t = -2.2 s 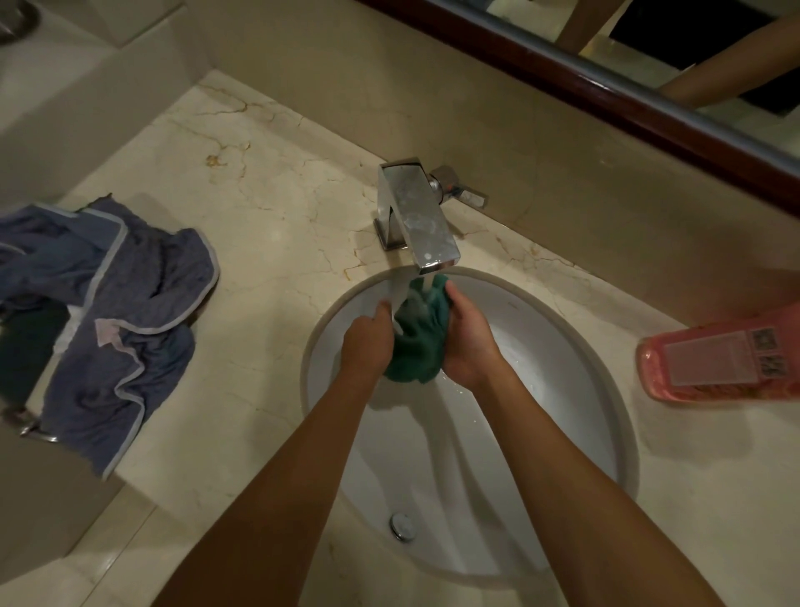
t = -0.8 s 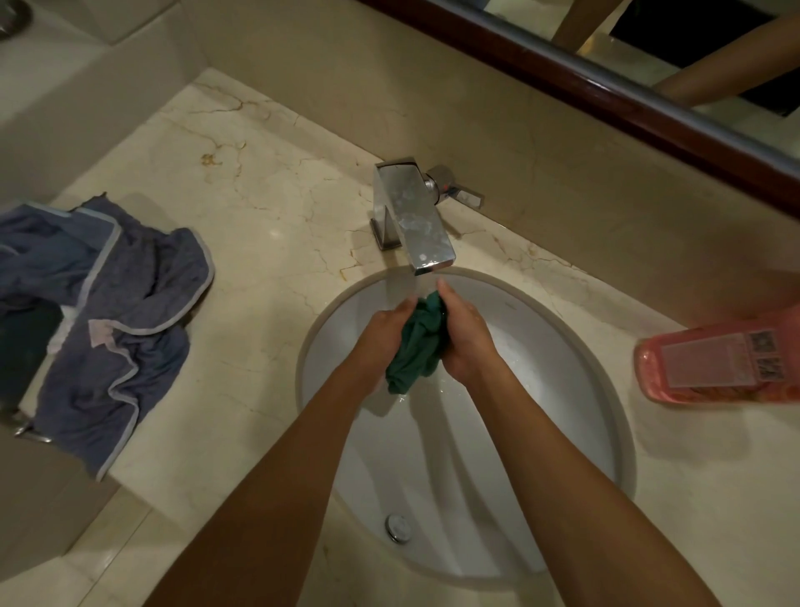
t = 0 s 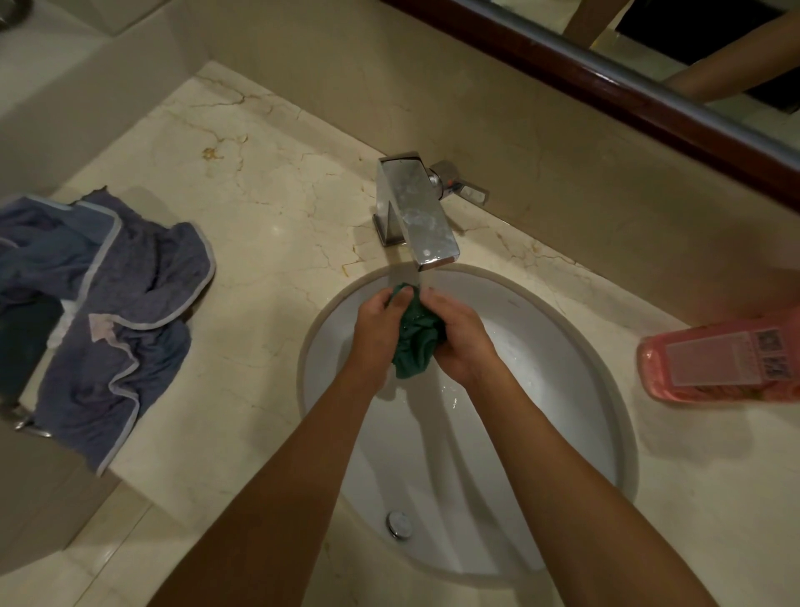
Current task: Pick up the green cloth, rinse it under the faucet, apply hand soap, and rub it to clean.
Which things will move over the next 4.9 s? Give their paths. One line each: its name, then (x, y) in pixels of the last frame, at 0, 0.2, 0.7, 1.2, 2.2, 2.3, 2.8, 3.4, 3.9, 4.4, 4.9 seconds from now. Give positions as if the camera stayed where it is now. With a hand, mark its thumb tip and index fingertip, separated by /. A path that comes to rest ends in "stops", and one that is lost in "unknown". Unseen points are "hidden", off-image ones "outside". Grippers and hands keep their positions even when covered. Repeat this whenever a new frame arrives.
green cloth: (416, 333) (414, 332) (421, 340) (429, 335) (416, 341) (413, 344) (417, 339) (407, 318) (416, 336) (409, 318) (419, 318)
left hand: (405, 290)/(417, 293) (395, 289)/(414, 290) (412, 290)/(419, 297) (428, 295)/(436, 309) (437, 299)/(428, 321) (435, 303)/(428, 326) (422, 291)/(435, 313) (389, 293)/(409, 297) (407, 296)/(424, 312) (387, 282)/(416, 285) (395, 279)/(409, 297)
right hand: (418, 296)/(406, 297) (416, 297)/(409, 303) (428, 291)/(418, 300) (441, 281)/(432, 292) (418, 293)/(412, 295) (416, 294)/(412, 297) (426, 280)/(417, 294) (440, 287)/(420, 289) (428, 285)/(414, 299) (439, 292)/(415, 296) (437, 286)/(421, 306)

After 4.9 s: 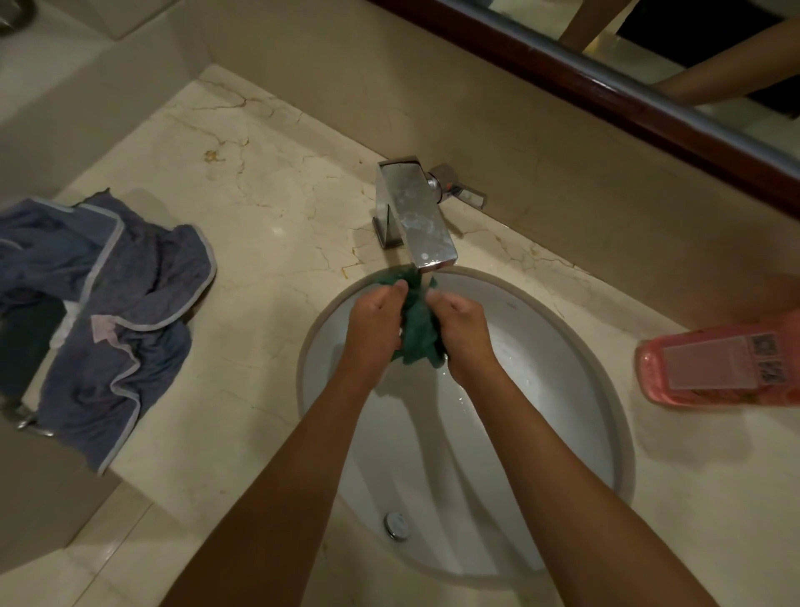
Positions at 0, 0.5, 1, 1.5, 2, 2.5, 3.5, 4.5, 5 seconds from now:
green cloth: (418, 320) (428, 321) (423, 328) (427, 312) (421, 318) (422, 323) (455, 314) (438, 303) (441, 301)
left hand: (394, 282)/(408, 299) (404, 295)/(436, 310) (401, 288)/(412, 296) (387, 284)/(402, 290) (396, 277)/(418, 281) (395, 278)/(429, 290) (419, 276)/(428, 290) (399, 260)/(429, 261) (386, 255)/(420, 258)
right hand: (435, 288)/(420, 308) (459, 274)/(422, 283) (441, 298)/(428, 300) (468, 299)/(437, 293) (454, 300)/(429, 294) (417, 305)/(420, 293) (483, 301)/(460, 294) (454, 295)/(448, 284) (454, 294)/(449, 285)

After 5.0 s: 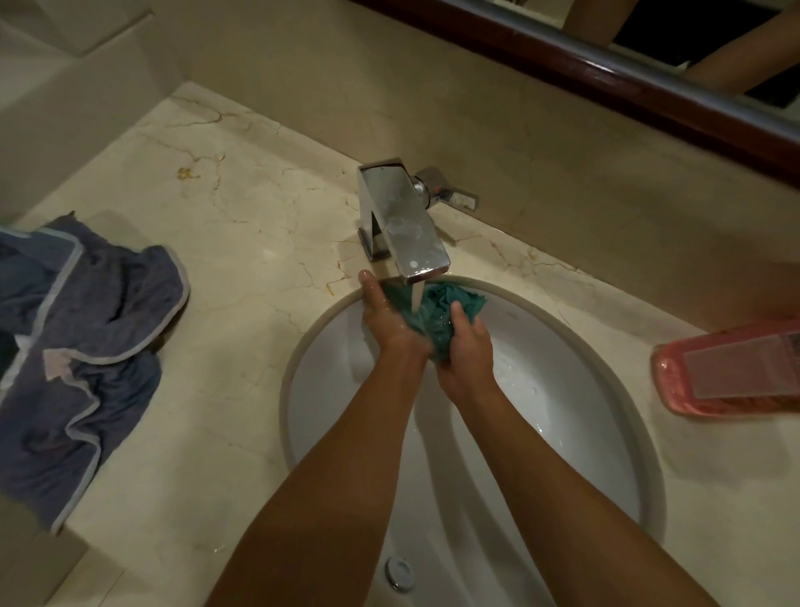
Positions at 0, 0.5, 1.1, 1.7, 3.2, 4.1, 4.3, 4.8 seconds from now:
green cloth: (436, 314) (412, 326) (408, 332) (410, 353) (388, 361) (421, 338) (420, 352) (413, 364)
left hand: (374, 268)/(412, 270) (386, 295)/(398, 291) (381, 318)/(402, 325) (402, 318)/(418, 320) (372, 307)/(396, 325) (390, 313)/(386, 298) (399, 315)/(422, 327) (401, 331)/(422, 354)
right hand: (450, 306)/(443, 297) (421, 310)/(415, 305) (437, 308)/(400, 305) (430, 310)/(393, 322) (406, 355)/(393, 365) (455, 314)/(433, 312) (430, 317)/(409, 327) (417, 329)/(404, 349)

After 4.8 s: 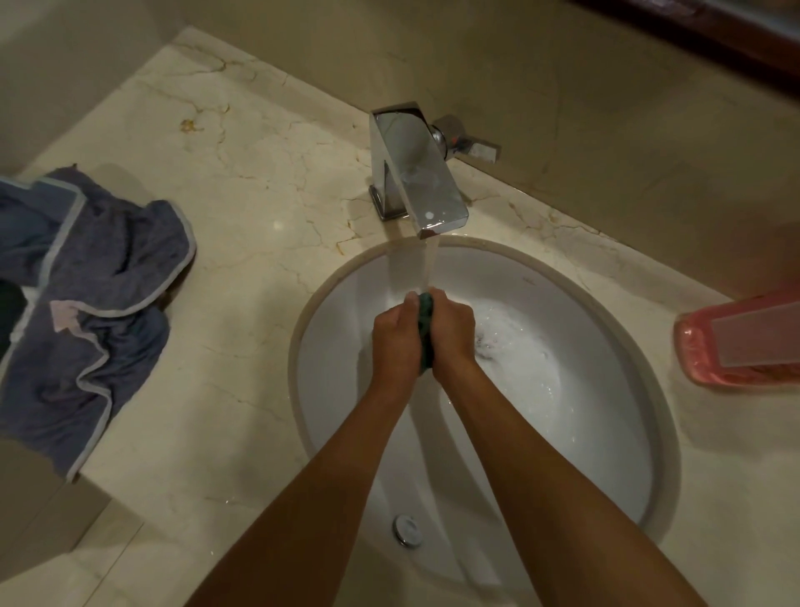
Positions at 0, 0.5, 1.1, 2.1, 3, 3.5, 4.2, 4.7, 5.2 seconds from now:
green cloth: (425, 328) (423, 321) (431, 339) (426, 321) (426, 304) (425, 318) (425, 306) stops
left hand: (413, 294)/(434, 317) (402, 287)/(423, 315) (419, 300)/(438, 329) (400, 262)/(405, 293) (414, 274)/(422, 297) (415, 284)/(432, 299) (417, 266)/(441, 271) (414, 270)/(430, 271) (414, 276)/(422, 296)
right hand: (429, 292)/(416, 313) (434, 286)/(414, 311) (444, 304)/(425, 327) (434, 296)/(423, 302) (442, 290)/(422, 309) (426, 284)/(410, 296) (429, 268)/(413, 275) (448, 267)/(428, 276) (441, 278)/(439, 274)

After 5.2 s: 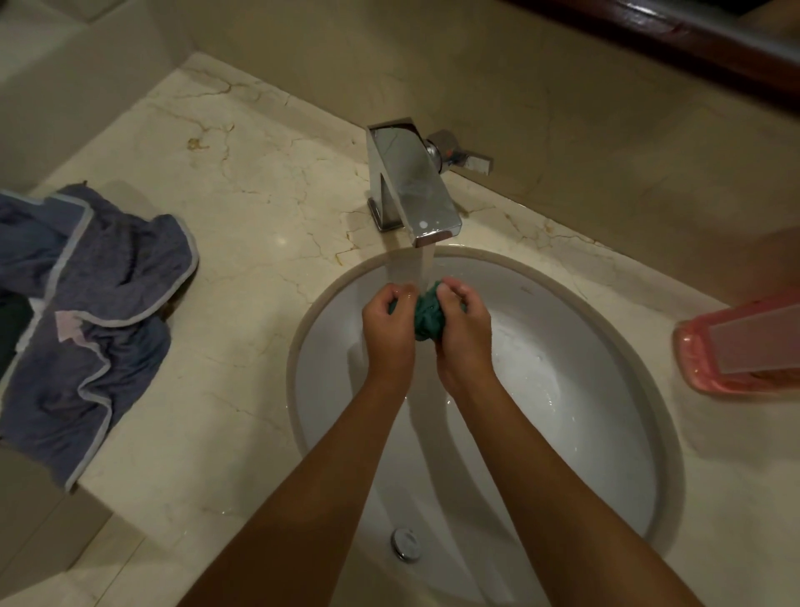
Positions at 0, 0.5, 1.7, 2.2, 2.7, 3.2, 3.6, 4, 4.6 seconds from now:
green cloth: (426, 313) (426, 309) (419, 309) (416, 310) (435, 292) (431, 308) (509, 334) (593, 324) (611, 256)
left hand: (411, 286)/(419, 306) (414, 296)/(422, 313) (407, 277)/(438, 278) (400, 282)/(433, 287) (408, 250)/(425, 258) (401, 272)/(431, 280) (499, 303)/(530, 289) (592, 279)/(599, 257) (592, 170)/(591, 225)
right hand: (439, 288)/(436, 284) (437, 280)/(421, 309) (426, 271)/(407, 273) (434, 275)/(413, 281) (502, 168)/(501, 151) (494, 206)/(483, 191) (533, 313)/(476, 310) (648, 263)/(543, 285) (675, 223)/(571, 222)

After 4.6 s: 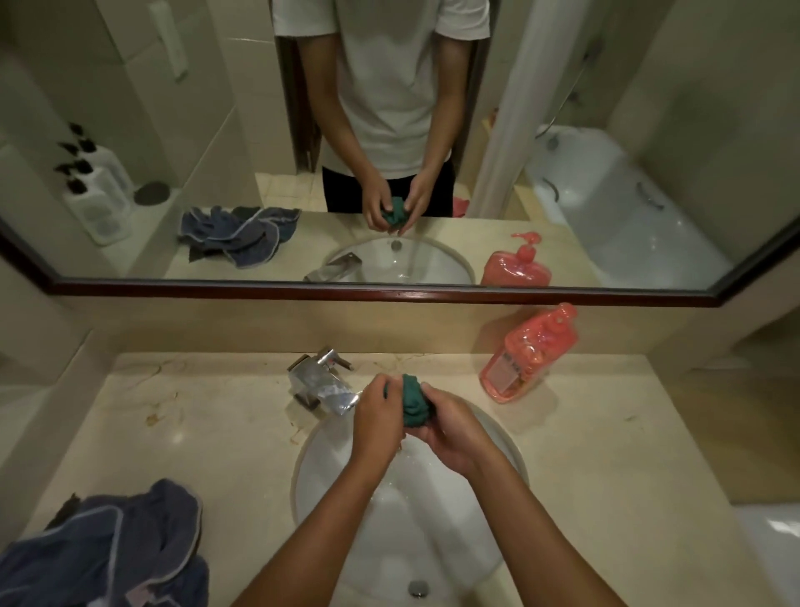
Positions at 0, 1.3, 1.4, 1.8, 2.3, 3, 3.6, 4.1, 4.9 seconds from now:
green cloth: (414, 400) (422, 408) (423, 408) (436, 391) (439, 380) (452, 392) (470, 383) (471, 387) (472, 393)
left hand: (394, 377)/(404, 391) (406, 391)/(425, 424) (409, 389)/(428, 423) (424, 352)/(426, 385) (429, 354)/(432, 376) (446, 367)/(453, 407) (465, 361)/(459, 374) (462, 353)/(461, 385) (459, 371)/(471, 404)
right hand: (423, 385)/(397, 396) (431, 391)/(419, 420) (434, 390)/(425, 418) (437, 358)/(418, 370) (450, 350)/(435, 378) (464, 356)/(459, 382) (469, 355)/(454, 379) (478, 341)/(466, 388) (483, 347)/(486, 389)

